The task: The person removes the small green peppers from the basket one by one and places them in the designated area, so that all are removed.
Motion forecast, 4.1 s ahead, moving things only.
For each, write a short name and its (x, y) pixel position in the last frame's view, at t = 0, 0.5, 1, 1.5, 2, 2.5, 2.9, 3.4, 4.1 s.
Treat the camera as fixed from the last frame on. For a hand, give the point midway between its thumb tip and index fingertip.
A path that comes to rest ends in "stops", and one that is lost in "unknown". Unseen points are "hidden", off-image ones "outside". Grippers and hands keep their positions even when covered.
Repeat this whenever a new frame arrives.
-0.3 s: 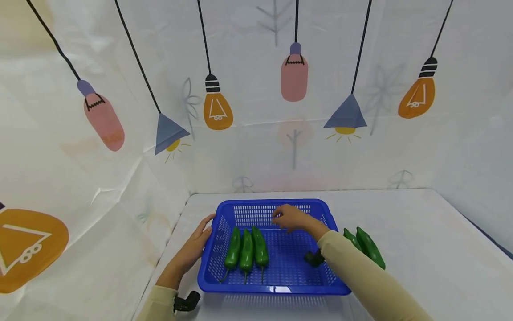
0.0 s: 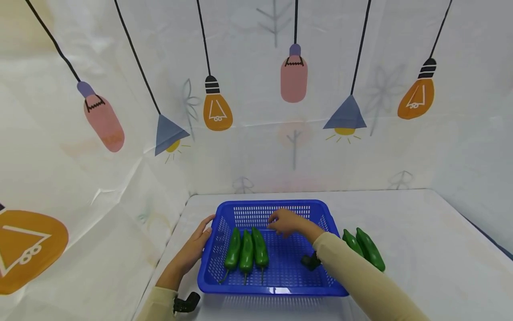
green pepper: (261, 249) (261, 249) (261, 249) (260, 249) (261, 247) (266, 242) (271, 240) (275, 236) (286, 232)
right hand: (269, 229) (262, 236) (259, 240) (258, 241) (259, 239) (264, 234) (269, 231) (273, 228) (283, 224)

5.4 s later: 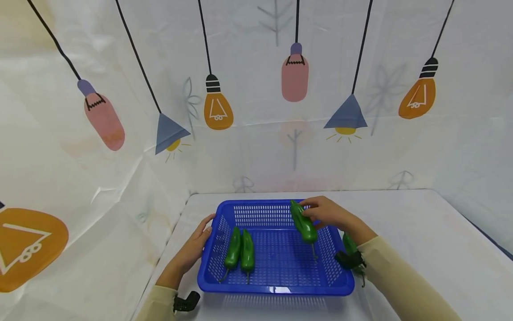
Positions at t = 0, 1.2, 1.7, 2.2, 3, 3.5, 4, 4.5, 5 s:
green pepper: (304, 223) (325, 221) (336, 221) (349, 218) (363, 227) (371, 233) (379, 238) (386, 243) (387, 246)
right hand: (302, 212) (327, 211) (337, 211) (352, 208) (367, 218) (376, 223) (385, 228) (391, 234) (392, 237)

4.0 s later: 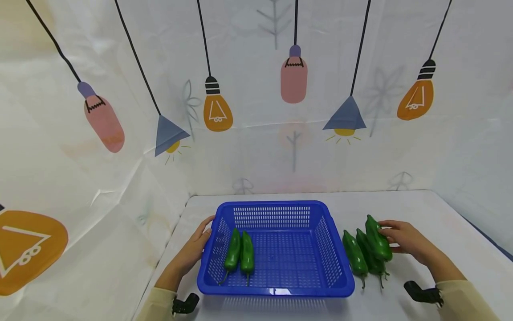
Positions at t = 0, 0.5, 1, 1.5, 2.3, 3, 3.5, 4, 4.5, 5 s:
green pepper: (378, 239) (385, 244) (386, 246) (385, 249) stops
right hand: (384, 229) (390, 235) (391, 238) (391, 242) unknown

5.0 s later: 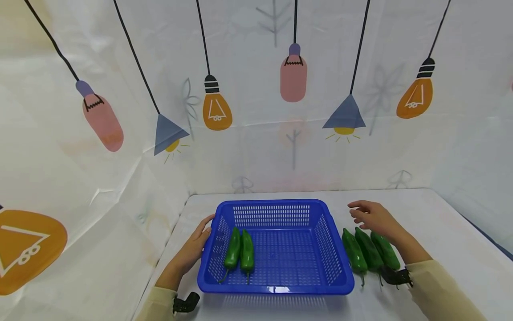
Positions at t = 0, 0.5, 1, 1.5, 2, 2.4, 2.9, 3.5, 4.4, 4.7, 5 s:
right hand: (353, 212) (345, 208) (339, 203) (330, 199) (319, 199) (309, 200) (294, 204) (282, 210) (267, 219) (262, 221) (259, 225)

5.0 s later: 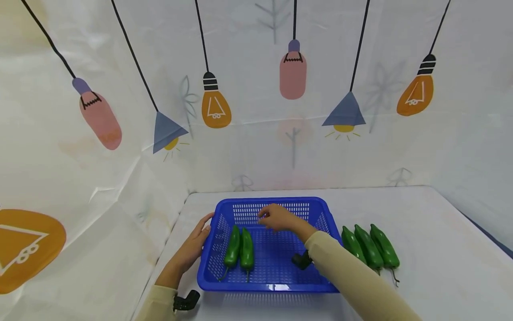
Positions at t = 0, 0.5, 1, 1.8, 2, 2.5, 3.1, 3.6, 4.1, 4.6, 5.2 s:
green pepper: (247, 249) (247, 249) (247, 249) (248, 249) (248, 247) (249, 241) (252, 235) (256, 232) (265, 227) (273, 223) (285, 221)
right hand: (258, 224) (254, 234) (249, 241) (246, 242) (247, 238) (248, 233) (250, 227) (254, 223) (263, 218) (272, 214) (284, 210)

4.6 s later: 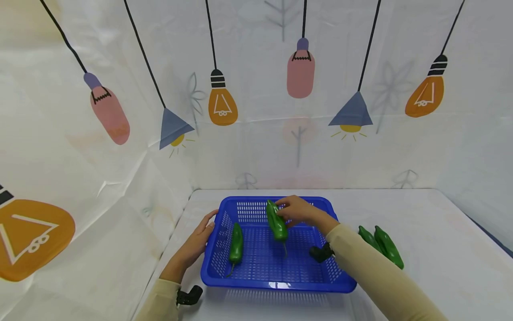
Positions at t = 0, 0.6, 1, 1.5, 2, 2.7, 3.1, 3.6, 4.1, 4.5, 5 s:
green pepper: (277, 222) (289, 220) (298, 219) (306, 217) (315, 217) (323, 217) (328, 217) (337, 216) (347, 217) (355, 219) (362, 224)
right hand: (276, 212) (289, 209) (298, 209) (307, 206) (315, 206) (324, 207) (329, 207) (338, 206) (349, 208) (359, 210) (367, 215)

